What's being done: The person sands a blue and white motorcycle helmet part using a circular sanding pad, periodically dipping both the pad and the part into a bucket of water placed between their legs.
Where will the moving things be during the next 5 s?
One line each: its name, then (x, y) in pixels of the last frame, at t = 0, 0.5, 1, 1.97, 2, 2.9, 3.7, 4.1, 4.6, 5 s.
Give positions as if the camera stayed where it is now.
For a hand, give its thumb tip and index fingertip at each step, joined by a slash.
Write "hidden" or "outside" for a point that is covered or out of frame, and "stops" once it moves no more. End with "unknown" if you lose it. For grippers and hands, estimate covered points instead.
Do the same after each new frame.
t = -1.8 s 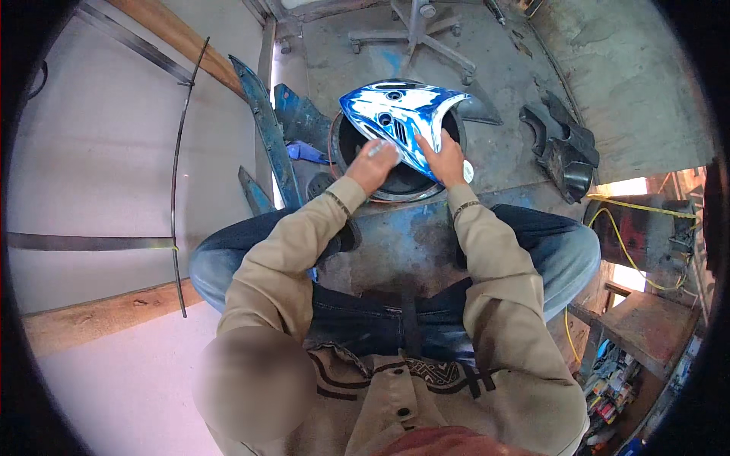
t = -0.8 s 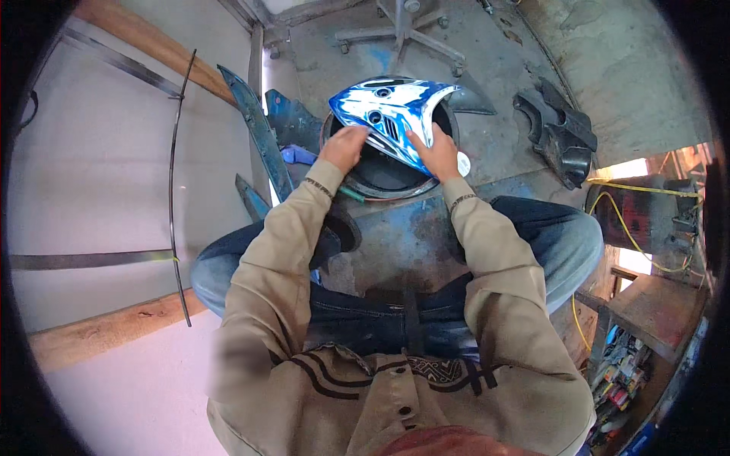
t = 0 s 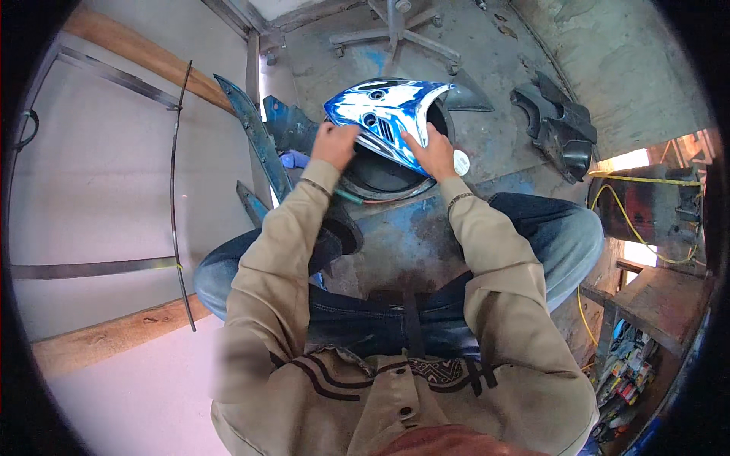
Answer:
left hand: (352, 143)/(358, 134) (346, 141)/(352, 135) (378, 156)/(384, 151) (372, 156)/(380, 147) (362, 149)/(371, 141) (354, 140)/(359, 133) (359, 149)/(367, 139) (366, 150)/(371, 145) (364, 153)/(369, 149) (348, 141)/(355, 133)

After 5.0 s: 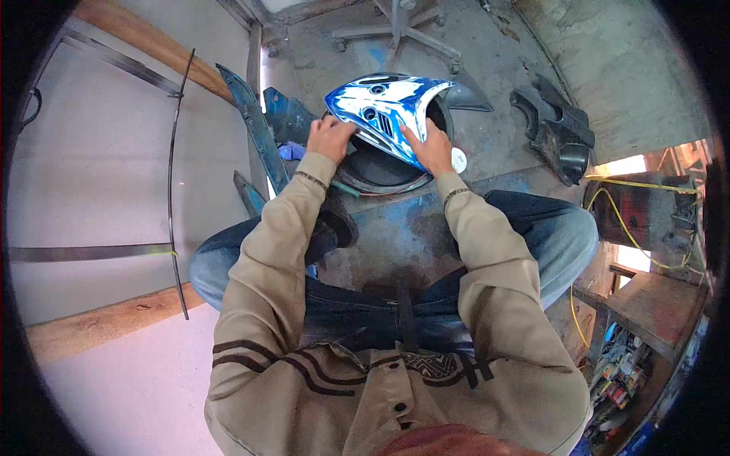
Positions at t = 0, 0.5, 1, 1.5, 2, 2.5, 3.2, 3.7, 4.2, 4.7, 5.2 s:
round red sanding disc with white backing: hidden hidden hidden hidden hidden hidden hidden (376, 121) (410, 119) (407, 102) (398, 107)
left hand: (348, 135)/(355, 127) (361, 141)/(367, 136) (371, 158)/(384, 150) (353, 137)/(362, 128) (344, 124)/(349, 119) (378, 155)/(385, 148) (357, 131)/(360, 126) (367, 107)/(368, 100) (326, 101)/(320, 97) (295, 102)/(304, 103) (354, 126)/(339, 116)
right hand: (401, 130)/(419, 125) (405, 130)/(425, 127) (402, 130)/(421, 127) (403, 129)/(420, 128) (401, 132)/(422, 124) (402, 131)/(421, 127) (402, 131)/(422, 127) (389, 112)/(405, 93) (413, 120)/(419, 118) (413, 106)/(419, 103) (402, 105)/(410, 92)

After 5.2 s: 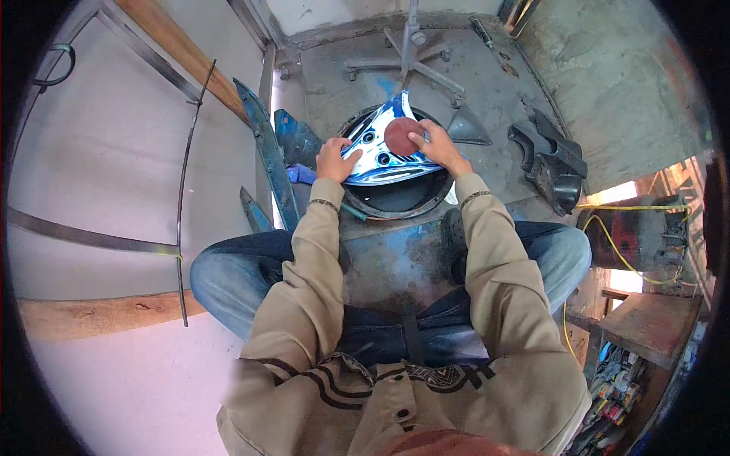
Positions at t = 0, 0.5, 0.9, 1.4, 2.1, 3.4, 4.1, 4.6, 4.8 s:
round red sanding disc with white backing: (404, 137) (389, 131) (441, 124) (415, 173) (387, 195) (385, 194) (422, 172) (411, 178) (393, 187)
left hand: (361, 152)/(347, 142) (364, 167)/(340, 165) (391, 176)/(359, 139) (393, 174)/(360, 139) (383, 165)/(359, 139) stops
right hand: (408, 135)/(416, 123) (394, 133)/(399, 123) (447, 121)/(446, 112) (422, 184)/(409, 171) (394, 204)/(380, 196) (397, 203)/(380, 196) (423, 181)/(411, 175) (414, 188)/(402, 181) (397, 198)/(386, 192)

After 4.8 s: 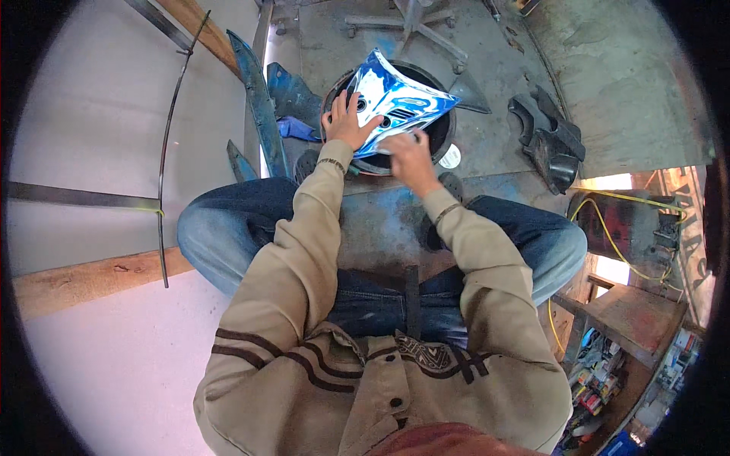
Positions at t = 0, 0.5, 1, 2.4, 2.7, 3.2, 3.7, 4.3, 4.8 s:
round red sanding disc with white backing: (391, 144) (413, 134) (426, 126) (390, 151) (428, 127) (391, 148) (380, 155) (426, 124) (418, 128)
right hand: (395, 155)/(383, 148) (417, 141)/(405, 134) (427, 138)/(414, 127) (401, 162)/(385, 151) (426, 143)/(414, 129) (398, 160)/(384, 153) (393, 165)/(377, 159) (428, 135)/(417, 126) (420, 135)/(410, 129)

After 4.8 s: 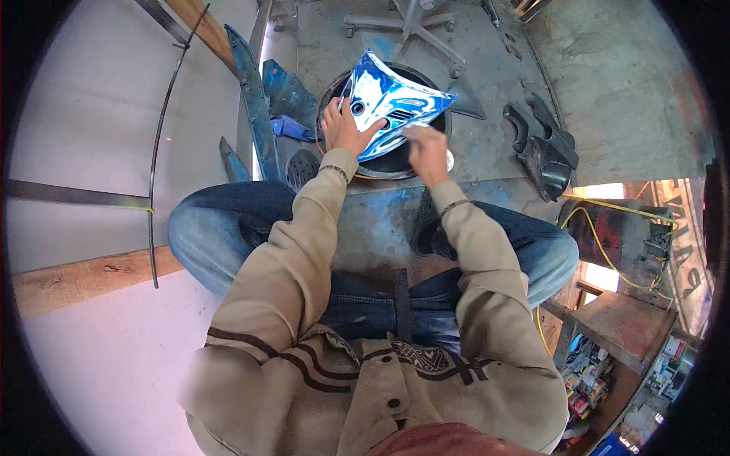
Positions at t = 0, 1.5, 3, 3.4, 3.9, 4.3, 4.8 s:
round red sanding disc with white backing: (413, 132) (422, 130) (406, 140) (407, 140) (379, 153) (384, 150) (378, 152)
right hand: (414, 139)/(404, 133) (423, 141)/(410, 131) (401, 150)/(391, 143) (405, 150)/(395, 141) (387, 164)/(375, 157) stops

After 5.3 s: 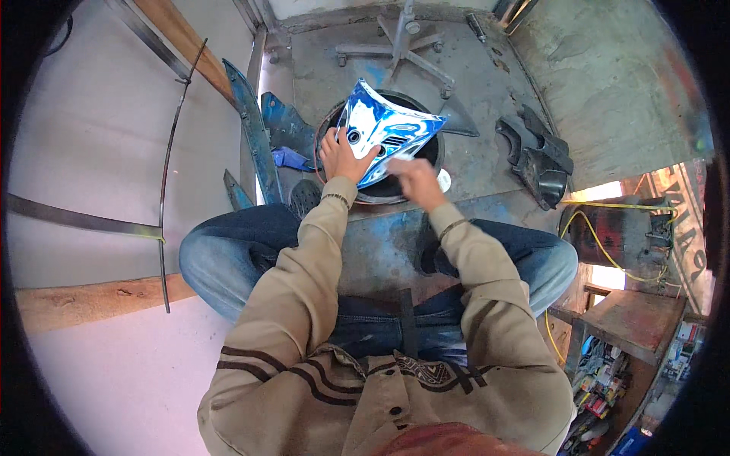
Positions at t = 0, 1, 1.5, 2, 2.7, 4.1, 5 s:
round red sanding disc with white backing: (398, 164) (413, 152) (397, 164) (377, 177) (412, 151) (390, 170) (384, 173)
right hand: (400, 173)/(389, 169) (411, 159)/(405, 153) (395, 173)/(387, 169) (384, 184)/(375, 179) (416, 163)/(408, 153) (393, 180)/(383, 175) (387, 183)/(377, 178)

